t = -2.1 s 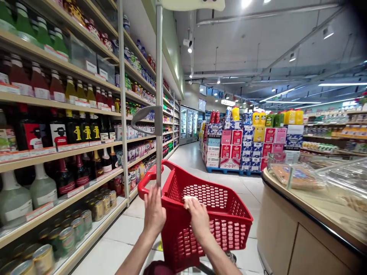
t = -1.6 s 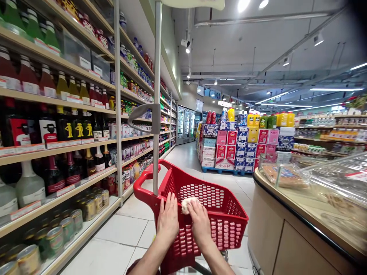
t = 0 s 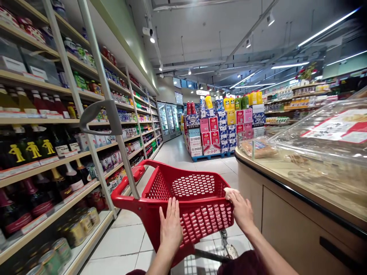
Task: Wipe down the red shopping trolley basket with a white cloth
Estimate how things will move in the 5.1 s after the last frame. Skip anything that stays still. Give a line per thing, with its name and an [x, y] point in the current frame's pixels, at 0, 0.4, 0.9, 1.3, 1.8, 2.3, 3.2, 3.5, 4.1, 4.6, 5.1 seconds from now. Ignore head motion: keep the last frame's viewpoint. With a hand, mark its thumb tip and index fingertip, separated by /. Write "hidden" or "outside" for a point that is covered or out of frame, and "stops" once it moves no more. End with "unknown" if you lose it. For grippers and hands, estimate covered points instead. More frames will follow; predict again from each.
white cloth: [230, 193] [221, 194] [184, 199] [163, 199] [155, 198] [166, 199] [214, 195] [213, 197] [225, 195] [200, 200] [198, 198]
left hand: [174, 224]/[177, 202] [174, 224]/[176, 202] [168, 224]/[169, 203] [142, 225]/[143, 203] [136, 226]/[135, 203] [156, 221]/[157, 200] [187, 218]/[186, 201] [196, 220]/[194, 202] [196, 221]/[195, 201] [183, 220]/[184, 201] [173, 220]/[174, 201]
right hand: [231, 204]/[221, 195] [226, 207]/[215, 195] [199, 209]/[186, 200] [172, 209]/[163, 199] [162, 208]/[153, 199] [179, 212]/[167, 202] [226, 209]/[213, 198] [229, 208]/[218, 197] [232, 208]/[221, 197] [218, 210]/[205, 199] [210, 210]/[196, 200]

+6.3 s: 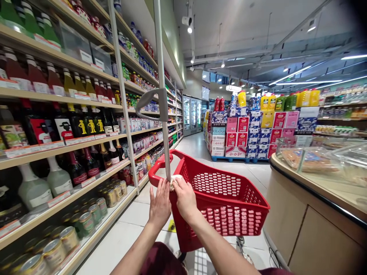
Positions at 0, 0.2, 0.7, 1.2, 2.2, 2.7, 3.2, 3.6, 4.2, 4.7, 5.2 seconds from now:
white cloth: [175, 181] [200, 187] [203, 190] [223, 196] [243, 201] [229, 216] [213, 218] [201, 209] [178, 198] [202, 209] [223, 199]
left hand: [168, 199]/[170, 182] [171, 203]/[175, 184] [186, 204]/[188, 186] [205, 208]/[206, 192] [220, 225]/[223, 207] [205, 223]/[208, 204] [192, 224]/[195, 204] [183, 223]/[188, 202] [166, 216]/[165, 196] [182, 219]/[185, 198] [208, 220]/[212, 200]
right hand: [183, 192]/[175, 183] [203, 197]/[193, 187] [217, 205]/[204, 192] [241, 210]/[226, 197] [256, 226]/[243, 211] [241, 226]/[227, 213] [226, 225]/[213, 213] [211, 219]/[200, 208] [182, 208]/[175, 200] [212, 217]/[201, 206] [235, 220]/[223, 206]

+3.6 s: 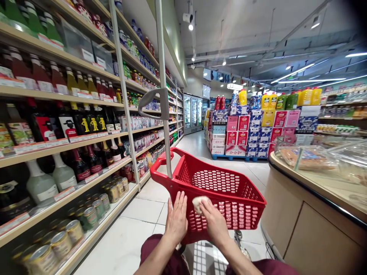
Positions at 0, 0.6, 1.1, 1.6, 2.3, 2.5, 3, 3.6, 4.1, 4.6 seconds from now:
white cloth: [199, 203] [177, 192] [200, 203] [221, 194] [246, 203] [250, 205] [258, 204] [230, 200] [215, 195] [201, 210]
left hand: [183, 215]/[187, 196] [166, 209]/[165, 191] [181, 212]/[184, 192] [206, 213]/[210, 194] [230, 216]/[232, 197] [234, 216]/[236, 199] [234, 218]/[236, 199] [209, 213]/[214, 196] [200, 214]/[203, 196] [188, 212]/[191, 193]
right hand: [209, 212]/[198, 202] [182, 202]/[174, 195] [209, 210]/[200, 200] [232, 213]/[220, 200] [258, 221]/[245, 208] [264, 222]/[249, 208] [272, 226]/[259, 209] [246, 220]/[232, 204] [228, 214]/[215, 199] [211, 213]/[200, 203]

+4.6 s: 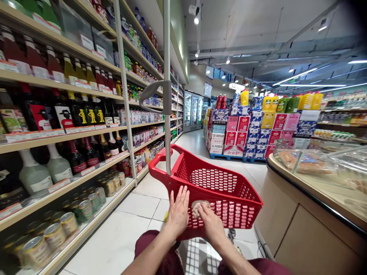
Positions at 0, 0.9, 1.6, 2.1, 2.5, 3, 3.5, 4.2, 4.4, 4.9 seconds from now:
white cloth: [198, 207] [167, 183] [205, 183] [224, 186] [227, 187] [245, 191] [252, 191] [221, 188] [244, 189] [223, 186]
left hand: [186, 209]/[189, 190] [153, 202]/[155, 184] [175, 191]/[178, 174] [184, 194]/[187, 178] [192, 198]/[196, 182] [195, 199]/[199, 182] [194, 200]/[198, 183] [193, 200]/[197, 183] [193, 200]/[196, 183] [188, 198]/[191, 182]
right hand: [209, 211]/[198, 200] [174, 197]/[168, 189] [211, 190]/[203, 182] [230, 197]/[220, 187] [237, 201]/[226, 191] [251, 204]/[242, 195] [253, 204]/[242, 193] [241, 204]/[226, 192] [247, 202]/[235, 192] [233, 201]/[221, 190]

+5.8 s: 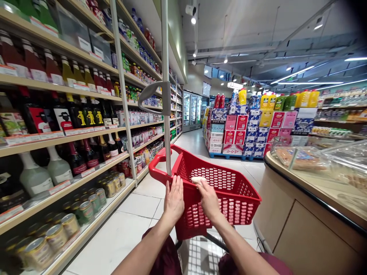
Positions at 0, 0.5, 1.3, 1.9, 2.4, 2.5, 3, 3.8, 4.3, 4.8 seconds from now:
white cloth: [198, 180] [182, 175] [234, 187] [230, 188] [231, 187] [252, 190] [235, 186] [175, 172] [179, 176] [224, 187]
left hand: [180, 197]/[182, 179] [171, 192]/[173, 175] [180, 196]/[184, 178] [195, 199]/[197, 184] [194, 200]/[198, 184] [195, 200]/[198, 184] [188, 197]/[190, 181] [162, 186]/[163, 170] [163, 189]/[164, 172] [182, 195]/[186, 178]
right hand: [208, 194]/[198, 184] [190, 187]/[182, 180] [236, 202]/[224, 189] [247, 204]/[235, 193] [246, 203]/[234, 192] [255, 204]/[244, 193] [239, 201]/[227, 189] [180, 185]/[171, 177] [191, 191]/[181, 180] [229, 202]/[217, 190]

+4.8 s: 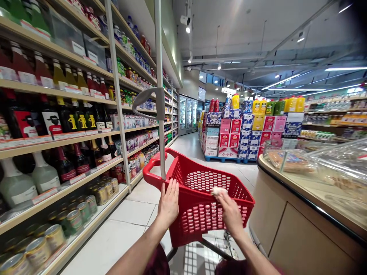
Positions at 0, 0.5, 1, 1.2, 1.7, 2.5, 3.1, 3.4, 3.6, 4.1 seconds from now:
white cloth: [218, 192] [246, 194] [238, 192] [223, 190] [153, 175] [160, 174] [168, 217] [179, 202] [188, 189] [211, 187]
red shopping trolley: [204, 197] [204, 197] [204, 197] [204, 197] [204, 197] [204, 197] [206, 201] [207, 197] [211, 194] [214, 189]
left hand: [175, 201]/[180, 183] [185, 204]/[188, 187] [186, 205]/[189, 187] [180, 205]/[184, 187] [149, 193]/[152, 175] [147, 196]/[152, 176] [153, 186]/[154, 176] [159, 184]/[157, 179] [172, 187]/[169, 183] [195, 180]/[192, 172]
right hand: [223, 206]/[211, 194] [247, 207]/[238, 196] [247, 208]/[236, 197] [235, 208]/[221, 195] [162, 181]/[153, 174] [166, 181]/[156, 175] [172, 218]/[165, 216] [186, 212]/[176, 207] [200, 198]/[192, 187] [219, 194]/[210, 185]

